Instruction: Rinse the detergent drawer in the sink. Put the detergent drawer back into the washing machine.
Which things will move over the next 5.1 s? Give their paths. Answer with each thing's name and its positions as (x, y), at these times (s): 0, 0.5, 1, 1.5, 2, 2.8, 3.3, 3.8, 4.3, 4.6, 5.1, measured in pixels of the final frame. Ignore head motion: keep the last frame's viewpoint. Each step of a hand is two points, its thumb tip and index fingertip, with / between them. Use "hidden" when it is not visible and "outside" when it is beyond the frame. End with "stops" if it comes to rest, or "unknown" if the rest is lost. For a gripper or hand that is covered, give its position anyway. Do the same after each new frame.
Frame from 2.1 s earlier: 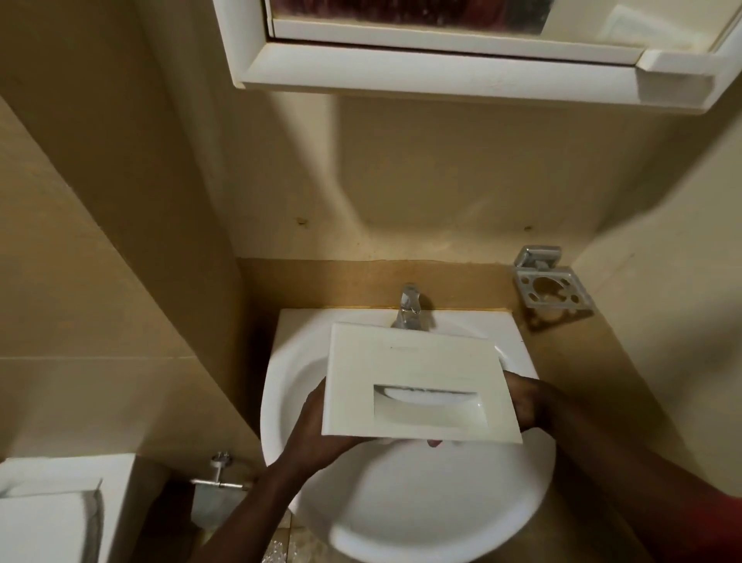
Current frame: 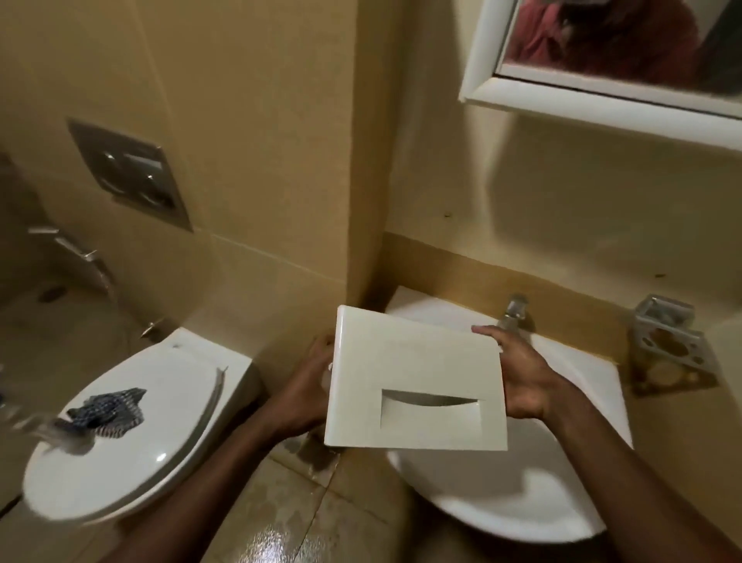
white detergent drawer: (417, 381) (162, 523) outside outside hidden hidden hidden hidden hidden hidden hidden
left hand: (349, 383)/(349, 340) (52, 516)/(47, 457) outside unknown

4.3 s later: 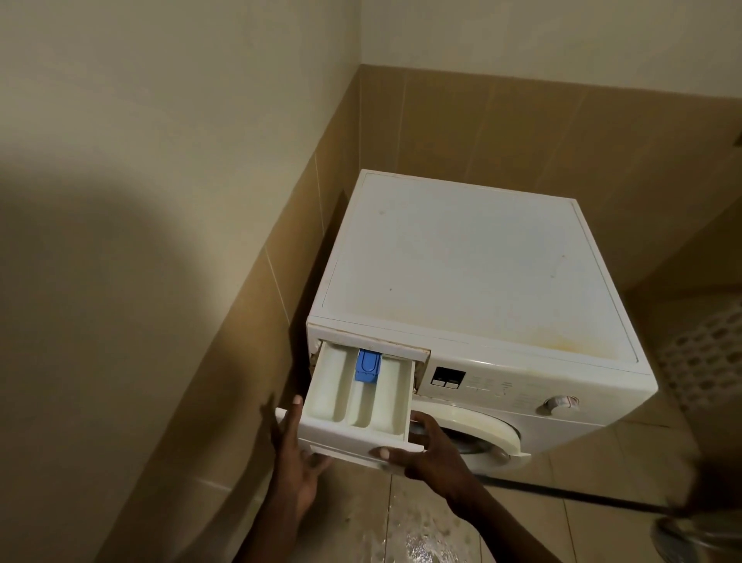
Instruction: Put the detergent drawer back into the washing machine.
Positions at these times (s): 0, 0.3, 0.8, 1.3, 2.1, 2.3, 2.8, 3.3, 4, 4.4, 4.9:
white detergent drawer: (358, 400) (361, 392) (358, 389) (362, 374) (364, 358) (363, 358) (369, 359) (370, 362) (359, 399) (359, 405) (358, 388)
left hand: (304, 407)/(294, 408) (312, 390)/(296, 398) (333, 394)/(318, 403) (351, 366)/(338, 372) (359, 332)/(343, 346) (360, 328)/(341, 347) (360, 325)/(355, 341) (366, 329)/(352, 341) (355, 413)/(347, 412) (351, 422)/(340, 421) (348, 387)/(341, 390)
right hand: (377, 454)/(403, 415) (383, 432)/(406, 414) (384, 428)/(421, 337) (389, 391)/(417, 330) (396, 363)/(421, 329) (394, 362)/(421, 329) (417, 315)/(424, 306) (424, 314)/(426, 313) (403, 338)/(428, 310) (409, 342)/(430, 315) (412, 335)/(427, 315)

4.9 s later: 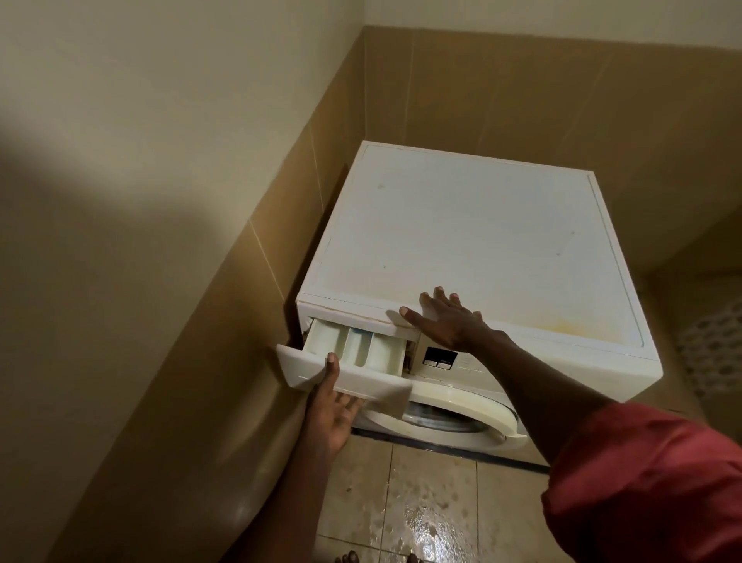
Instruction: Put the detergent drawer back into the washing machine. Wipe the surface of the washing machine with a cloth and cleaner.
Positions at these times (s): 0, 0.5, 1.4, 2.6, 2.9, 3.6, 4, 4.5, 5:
white detergent drawer: (349, 364) (359, 344) (344, 337) stops
left hand: (337, 363)/(333, 366) (356, 321)/(351, 328) (359, 338)/(375, 353) outside outside outside outside outside outside
right hand: (404, 313)/(423, 293) (413, 301)/(424, 295) (461, 365)/(459, 343) outside outside outside outside outside outside

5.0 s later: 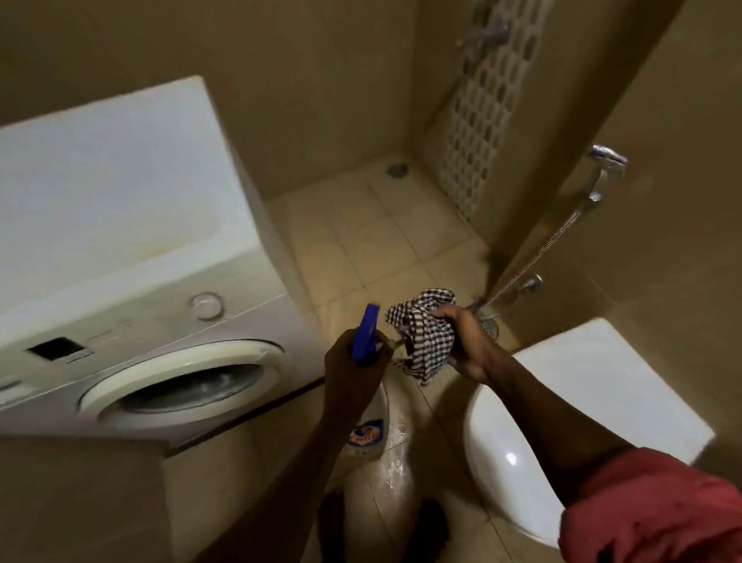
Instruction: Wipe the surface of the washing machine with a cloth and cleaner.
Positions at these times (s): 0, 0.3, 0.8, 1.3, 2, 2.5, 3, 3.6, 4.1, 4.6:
spray bottle with blue nozzle: (366, 392) (263, 404) outside outside (3, 462) outside outside outside outside outside
black and white checkered cloth: (424, 333) (330, 300) (42, 296) outside outside outside outside outside outside outside
left hand: (390, 347)/(382, 339) (260, 344)/(249, 344) outside outside outside outside outside outside outside outside
right hand: (430, 313)/(414, 319) (326, 272)/(293, 283) outside outside outside outside outside outside outside outside

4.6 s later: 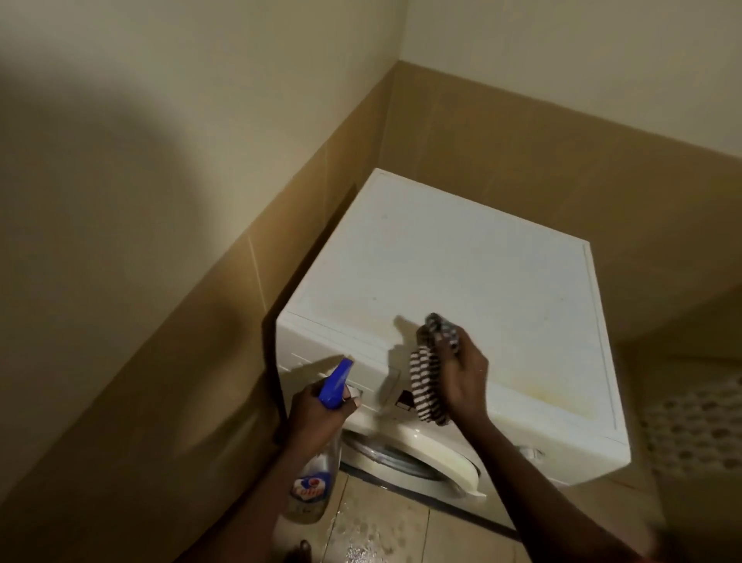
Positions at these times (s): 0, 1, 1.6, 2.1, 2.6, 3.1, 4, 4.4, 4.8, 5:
spray bottle with blue nozzle: (319, 450) (450, 491) (375, 460) (353, 442) (340, 439) (321, 436) (318, 442) (377, 466) (452, 499) (485, 508)
black and white checkered cloth: (431, 368) (602, 444) (489, 398) (472, 385) (442, 383) (417, 371) (423, 372) (483, 405) (653, 476) (700, 517)
left hand: (358, 404)/(346, 400) (497, 456)/(484, 442) (413, 416)/(402, 408) (387, 397)/(377, 390) (374, 394)/(363, 389) (352, 395)/(328, 383) (347, 406)/(336, 392) (409, 430)/(407, 420) (496, 460)/(485, 447) (542, 467)/(512, 445)
right hand: (441, 332)/(436, 322) (633, 413)/(625, 400) (465, 380)/(482, 361) (448, 364)/(460, 346) (413, 375)/(422, 351) (387, 366)/(390, 341) (388, 368)/(398, 340) (480, 429)/(462, 382) (658, 471)/(682, 436) (704, 511)/(730, 475)

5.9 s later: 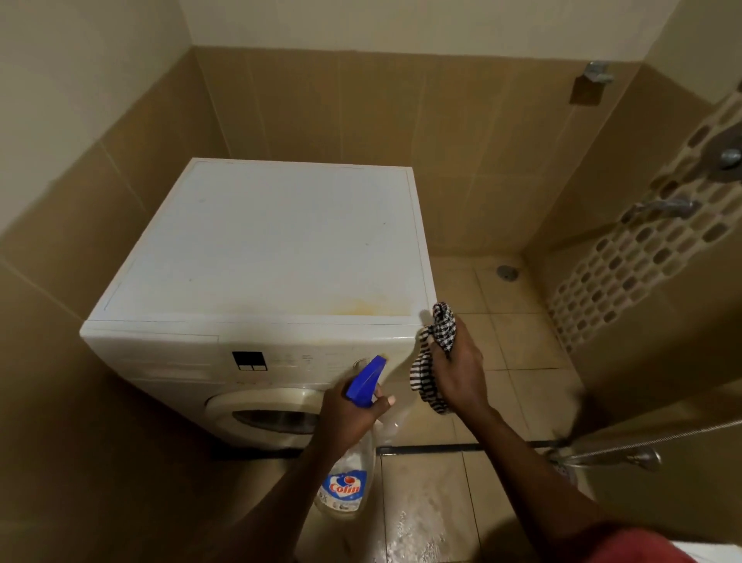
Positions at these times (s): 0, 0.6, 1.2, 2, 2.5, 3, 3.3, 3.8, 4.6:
spray bottle with blue nozzle: (350, 447) (267, 439) (244, 434) (216, 432) (201, 454) (168, 478) (143, 488) (116, 445) (183, 437)
black and white checkered cloth: (434, 355) (371, 336) (369, 338) (258, 331) (405, 335) (287, 333) (262, 338) (254, 339) (249, 356)
left hand: (391, 400)/(379, 395) (303, 393)/(291, 392) (283, 391)/(271, 388) (248, 386)/(224, 380) (238, 407)/(223, 409) (201, 417)/(185, 417) (160, 415)/(152, 426) (130, 376)/(113, 386) (206, 406)/(196, 392)
right hand: (434, 338)/(444, 312) (360, 327)/(378, 304) (364, 336)/(374, 312) (245, 341)/(255, 310) (403, 333)/(432, 318) (277, 338)/(286, 308) (243, 343)/(260, 317) (223, 313)/(243, 315) (229, 346)/(230, 322)

